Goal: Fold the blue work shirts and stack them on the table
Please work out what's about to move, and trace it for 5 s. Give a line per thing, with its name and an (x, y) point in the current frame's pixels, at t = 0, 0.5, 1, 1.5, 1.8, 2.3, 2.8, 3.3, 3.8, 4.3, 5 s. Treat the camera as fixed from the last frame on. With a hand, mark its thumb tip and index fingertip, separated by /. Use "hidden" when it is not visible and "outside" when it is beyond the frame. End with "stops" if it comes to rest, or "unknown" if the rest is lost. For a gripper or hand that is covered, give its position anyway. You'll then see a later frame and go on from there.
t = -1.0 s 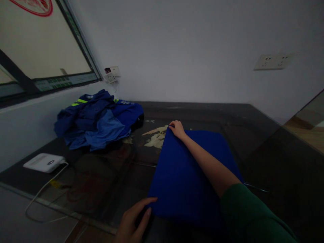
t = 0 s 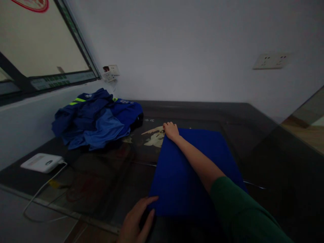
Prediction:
royal blue work shirt: (190, 167) (197, 169) (192, 166) (193, 163) (196, 169) (199, 173) (197, 172) (199, 173) (197, 173) (195, 172) (192, 163)
left hand: (153, 211)/(159, 200) (184, 151)/(187, 147) (179, 136)/(172, 131) unknown
right hand: (165, 128)/(163, 128) (192, 133)/(192, 127) (208, 143)/(216, 138) (227, 145)/(233, 142) (276, 215)/(263, 197) outside/(263, 225) (258, 237)/(251, 226) (201, 213)/(201, 187) (220, 229)/(223, 196) (231, 227)/(234, 201) (206, 160)/(214, 148)

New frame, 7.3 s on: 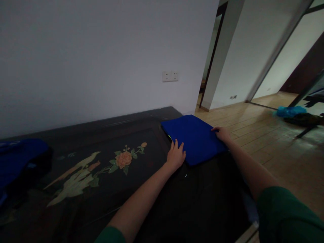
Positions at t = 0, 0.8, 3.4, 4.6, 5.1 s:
royal blue work shirt: (193, 136) (194, 137) (198, 157) stops
dark blue work shirt with reflective stripe: outside outside (109, 233) (111, 237) (116, 227)
left hand: (185, 151)/(183, 143) (192, 166)/(195, 157) outside/(87, 212) unknown
right hand: (217, 133)/(212, 130) (189, 141)/(190, 134) (177, 203)/(174, 180) (195, 229)/(187, 209) outside

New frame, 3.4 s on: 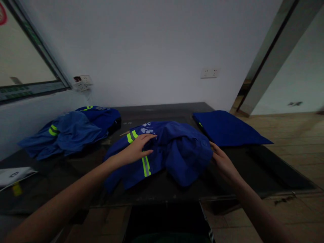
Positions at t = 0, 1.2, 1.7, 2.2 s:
dark blue work shirt with reflective stripe: (165, 152) (163, 154) (167, 151) (137, 200)
right hand: (206, 148)/(204, 141) (217, 154)/(213, 146) (156, 177)/(148, 177) (186, 169)/(184, 176)

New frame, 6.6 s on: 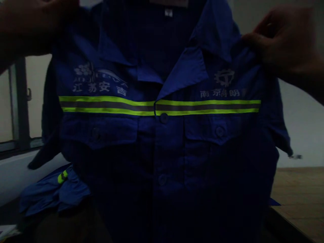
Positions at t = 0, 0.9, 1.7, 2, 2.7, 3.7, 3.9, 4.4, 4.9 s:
dark blue work shirt with reflective stripe: (162, 142) hidden (162, 161) (160, 161) (159, 164) (158, 156) stops

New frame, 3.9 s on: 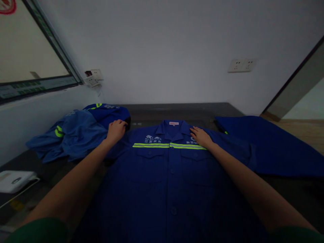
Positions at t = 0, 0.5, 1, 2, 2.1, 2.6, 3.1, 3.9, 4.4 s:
left hand: (125, 127)/(128, 126) (163, 134)/(162, 128) (165, 129)/(165, 123) (168, 127)/(167, 123) (168, 127)/(167, 123) (162, 124)/(162, 121) (164, 126)/(164, 122) (153, 126)/(155, 125) (151, 123)/(151, 125)
right hand: (191, 134)/(190, 129) (192, 135)/(190, 130) (192, 135)/(189, 130) (183, 129)/(184, 123) (182, 129)/(183, 124) (171, 123)/(169, 122) (167, 124)/(165, 122) (163, 122)/(163, 120) (164, 119)/(162, 118)

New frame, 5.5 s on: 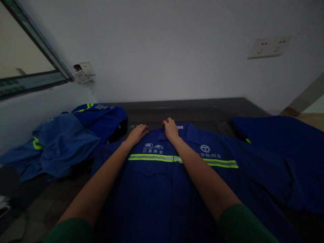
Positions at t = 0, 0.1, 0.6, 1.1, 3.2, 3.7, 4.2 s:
dark blue work shirt with reflective stripe: (177, 198) (177, 199) (177, 199) (178, 211) (173, 233) (174, 239) outside
left hand: (147, 132)/(148, 130) (144, 133)/(144, 131) (135, 146)/(137, 139) (83, 163)/(87, 157) (91, 181)/(92, 180) (86, 195)/(95, 184) (68, 223)/(80, 204)
right hand: (167, 125)/(162, 124) (166, 125)/(163, 125) (152, 139)/(153, 132) (157, 146)/(155, 139) (301, 188)/(305, 176) (297, 202)/(294, 195) (321, 233)/(312, 221)

